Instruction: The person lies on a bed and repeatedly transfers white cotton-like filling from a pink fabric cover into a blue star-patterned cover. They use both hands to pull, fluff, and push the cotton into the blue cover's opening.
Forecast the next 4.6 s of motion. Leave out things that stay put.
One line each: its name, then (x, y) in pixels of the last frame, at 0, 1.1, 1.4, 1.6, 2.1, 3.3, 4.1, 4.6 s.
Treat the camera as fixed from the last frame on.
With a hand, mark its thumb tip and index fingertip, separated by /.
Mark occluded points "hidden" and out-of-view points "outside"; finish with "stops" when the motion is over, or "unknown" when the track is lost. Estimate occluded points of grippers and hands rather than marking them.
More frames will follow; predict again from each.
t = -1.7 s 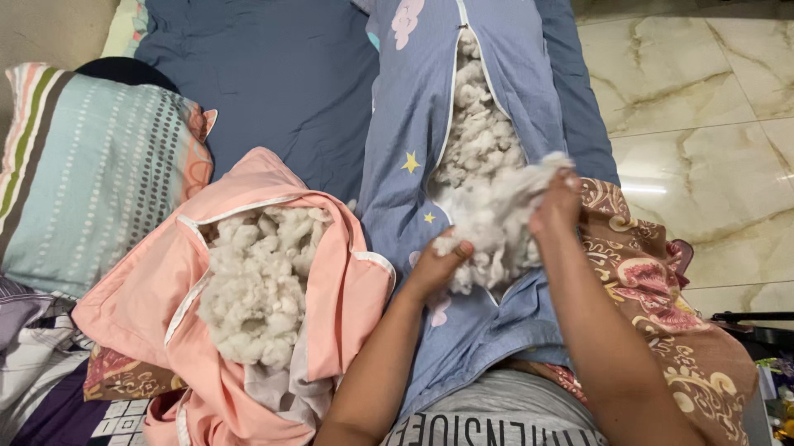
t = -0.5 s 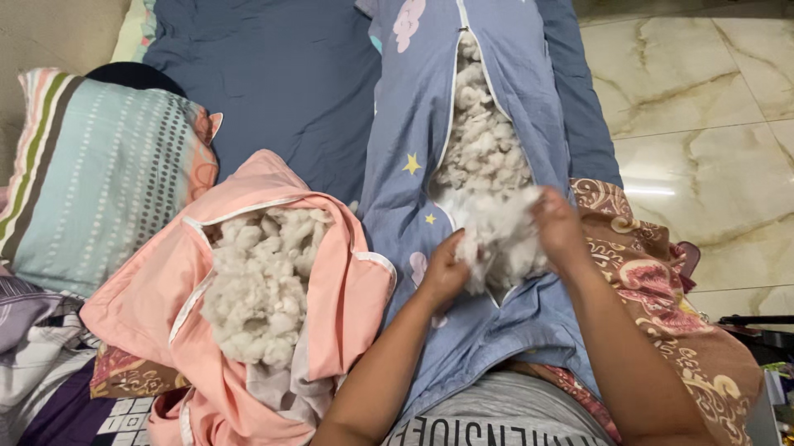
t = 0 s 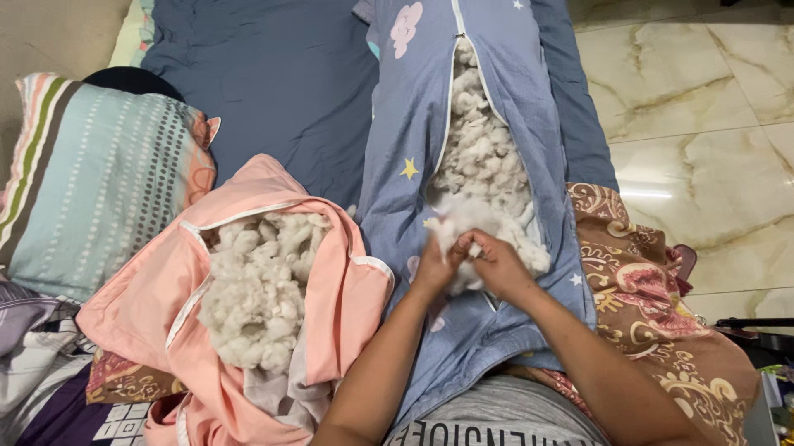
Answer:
clump of white cotton filling: (478, 238) (477, 238) (490, 220) (493, 235) (481, 233) (486, 223) (474, 214) (501, 221)
left hand: (467, 240)/(459, 221) (454, 234)/(464, 248) (464, 243)/(465, 234) (479, 247)/(473, 229) (467, 248)/(464, 215) (456, 227)/(464, 239) (465, 229)/(467, 230) (487, 252)/(483, 254)
right hand: (469, 258)/(454, 245) (485, 249)/(467, 231) (517, 209)/(523, 181) (490, 241)/(487, 215) (487, 253)/(480, 217) (504, 243)/(513, 191) (497, 232)/(511, 183) (534, 205)/(529, 173)

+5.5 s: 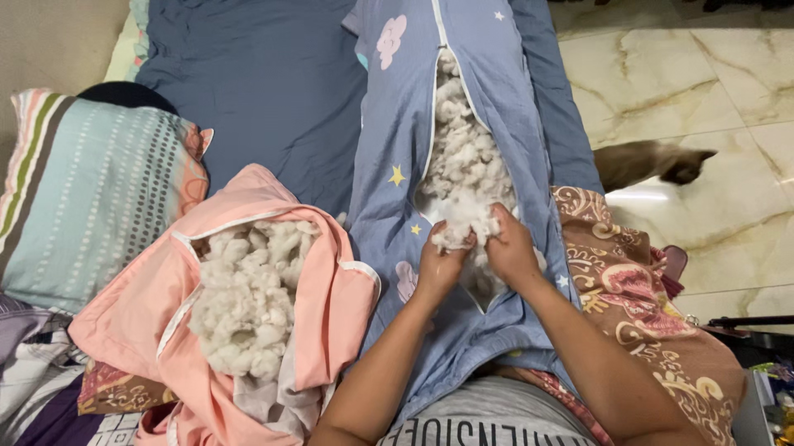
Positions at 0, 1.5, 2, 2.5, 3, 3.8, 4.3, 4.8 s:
clump of white cotton filling: (465, 221) (446, 228) (464, 197) (420, 170) (397, 162) (451, 228) (451, 209) (449, 213)
blue star-patterned cover: (454, 198) (454, 198) (454, 198) (453, 189) (438, 173) (448, 193) stops
left hand: (472, 237)/(463, 222) (449, 230)/(446, 215) (452, 214)/(461, 228) (363, 192)/(358, 171) (350, 194)/(348, 165) (453, 221)/(443, 210) (397, 212)/(393, 201) (418, 224)/(415, 214)
right hand: (494, 237)/(481, 212) (466, 238)/(459, 217) (469, 232)/(468, 198) (440, 200)/(435, 166) (383, 197)/(370, 183) (457, 231)/(451, 209) (501, 200)/(496, 186) (489, 192)/(488, 178)

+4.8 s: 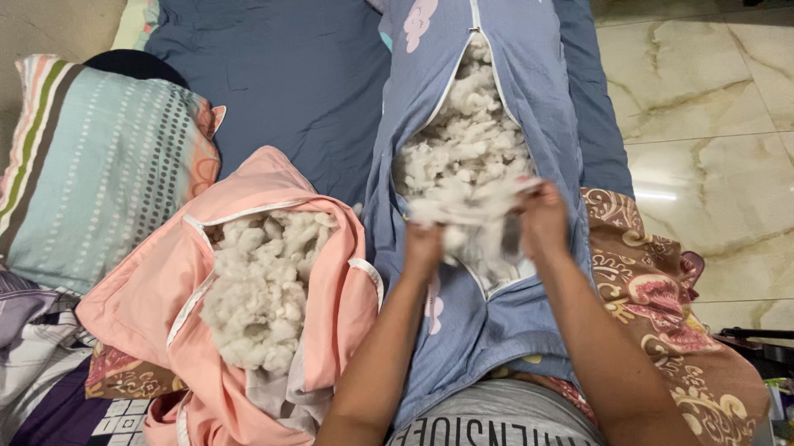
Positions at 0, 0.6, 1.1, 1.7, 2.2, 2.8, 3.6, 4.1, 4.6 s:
clump of white cotton filling: (478, 211) (478, 218) (475, 220) (480, 222) (490, 218) (495, 213) (515, 207) (497, 213) (474, 221)
left hand: (443, 219)/(440, 208) (456, 219)/(456, 212) (472, 231)/(472, 226) (478, 242)/(477, 233) (472, 226)/(467, 209) (458, 222)/(456, 212) (473, 233)/(470, 217) (477, 241)/(485, 224) (465, 242)/(471, 221)
right hand: (523, 192)/(523, 177) (507, 226)/(502, 202) (502, 234)/(497, 210) (497, 227)/(490, 210) (512, 220)/(504, 216) (530, 198)/(548, 176) (540, 208)/(563, 174) (538, 208)/(532, 187) (498, 234)/(491, 217)

